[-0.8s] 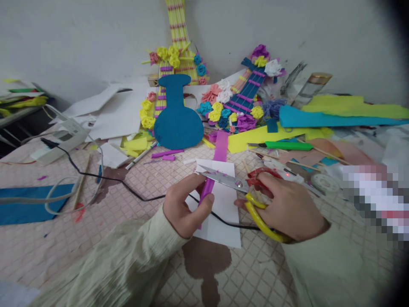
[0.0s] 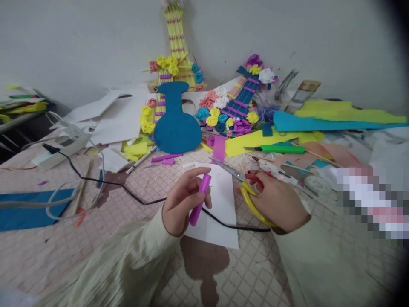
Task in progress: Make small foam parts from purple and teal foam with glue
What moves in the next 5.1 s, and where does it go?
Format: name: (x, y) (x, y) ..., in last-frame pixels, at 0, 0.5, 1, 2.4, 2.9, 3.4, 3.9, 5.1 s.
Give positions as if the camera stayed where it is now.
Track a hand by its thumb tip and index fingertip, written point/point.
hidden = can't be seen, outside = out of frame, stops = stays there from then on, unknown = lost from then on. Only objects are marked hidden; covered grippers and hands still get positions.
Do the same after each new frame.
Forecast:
purple foam strip: (200, 199) (182, 174) hidden (186, 166) (220, 190) (227, 185) (219, 184) (220, 194)
red and yellow handled scissors: (246, 182) (237, 180) (233, 181) (232, 178) stops
left hand: (204, 193)/(208, 172) (192, 175)/(190, 163) (216, 172)/(205, 156) (188, 152)/(196, 155) (211, 175)/(209, 178) (213, 181)/(217, 176) (211, 175)/(215, 179) (227, 197)/(230, 192)
right hand: (242, 187)/(254, 186) (239, 190)/(245, 178) (232, 196)/(242, 178) (236, 188)/(237, 180) (230, 202)/(223, 182) (231, 192)/(227, 186) (234, 187)/(231, 186) (234, 189)/(234, 190)

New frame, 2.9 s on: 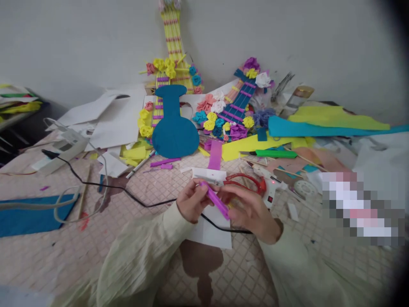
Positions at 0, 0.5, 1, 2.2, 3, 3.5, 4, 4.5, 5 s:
purple foam strip: (215, 199) (222, 194) (215, 192) (215, 201) (218, 199) (216, 205) (214, 207) (214, 206) (213, 202)
left hand: (207, 185)/(206, 186) (209, 190)/(212, 184) (207, 185)/(211, 187) (222, 205)/(224, 199) (217, 205)/(224, 197) (222, 208)/(225, 205) (223, 209)/(225, 209) (222, 208)/(224, 209) (220, 204)/(222, 203)
right hand: (224, 210)/(218, 190) (226, 199)/(222, 193) (228, 195)/(225, 193) (228, 196)/(228, 196) (231, 205)/(227, 201) (231, 200)/(227, 203) (229, 200)/(229, 206) (229, 201)/(228, 206) (228, 199)/(225, 202)

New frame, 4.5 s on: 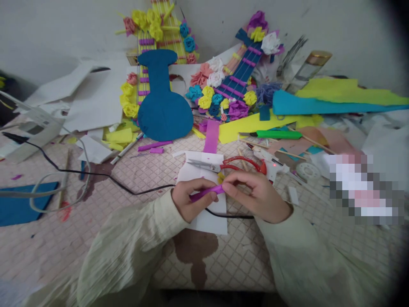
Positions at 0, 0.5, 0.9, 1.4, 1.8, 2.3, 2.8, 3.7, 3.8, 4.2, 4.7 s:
left hand: (217, 195)/(219, 196) (215, 191)/(217, 189) (216, 190)/(219, 189) (216, 192)/(218, 192) (217, 192)/(218, 192) (215, 191)/(218, 189) (214, 190)/(217, 188) (212, 187)/(215, 183) (212, 187)/(215, 184) (212, 189)/(216, 185) (215, 191)/(218, 189)

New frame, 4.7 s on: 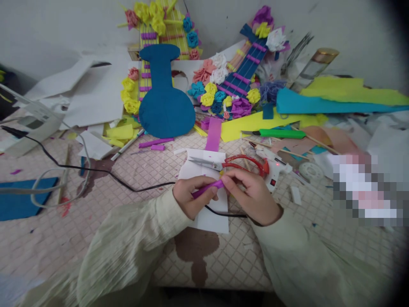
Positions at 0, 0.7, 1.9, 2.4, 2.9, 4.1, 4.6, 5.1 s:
purple foam strip: (208, 188) (207, 186) (204, 181) (194, 179) (188, 175) (192, 174) (198, 170) (199, 171)
white hot glue gun: (273, 161) (273, 161) (280, 172) (343, 171) hidden (275, 197) (269, 195) hidden
left hand: (217, 189)/(220, 187) (215, 188)/(217, 185) (204, 179)/(206, 189) (196, 181)/(195, 193) (189, 175)/(188, 187) (199, 181)/(193, 169) (198, 175)/(202, 165) (199, 176)/(202, 166)
right hand: (224, 179)/(223, 185) (223, 180)/(222, 182) (272, 171)/(280, 190) (330, 172)/(326, 178) (367, 177)/(314, 177) (254, 199)/(247, 185) (252, 198)/(239, 187) unknown

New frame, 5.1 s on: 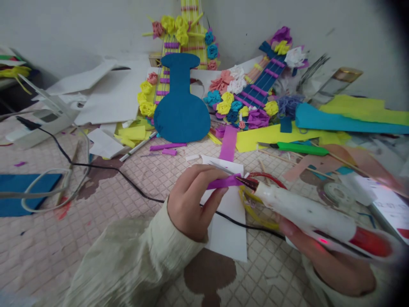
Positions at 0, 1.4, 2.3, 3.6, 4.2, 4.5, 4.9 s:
purple foam strip: (223, 182) (220, 182) (214, 177) (232, 196) (237, 204) (242, 198) (240, 198)
white hot glue gun: hidden (315, 220) (333, 192) (338, 199) stops
left hand: (222, 189)/(228, 177) (221, 187)/(226, 177) (219, 184)/(220, 172) (240, 196)/(236, 186) (245, 201)/(243, 194) stops

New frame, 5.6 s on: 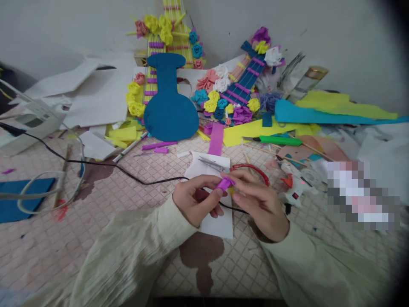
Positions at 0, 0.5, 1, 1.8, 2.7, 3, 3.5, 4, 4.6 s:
purple foam strip: (222, 186) (220, 187) (213, 187) (216, 193) (221, 191) (220, 190) (221, 190) (220, 191) (223, 193)
left hand: (226, 190)/(226, 185) (224, 190)/(224, 186) (215, 188)/(217, 187) (224, 196)/(227, 188) (226, 193)/(228, 187) (226, 189)/(226, 186) (227, 190)/(226, 186) (225, 189)/(225, 186) (222, 199)/(229, 191)
right hand: (233, 195)/(223, 177) (238, 193)/(217, 175) (224, 189)/(212, 178) (231, 186)/(225, 186) (239, 179)/(228, 179) (257, 168)/(253, 183) (259, 161)/(251, 156) (265, 160)/(264, 175) (235, 192)/(232, 192)

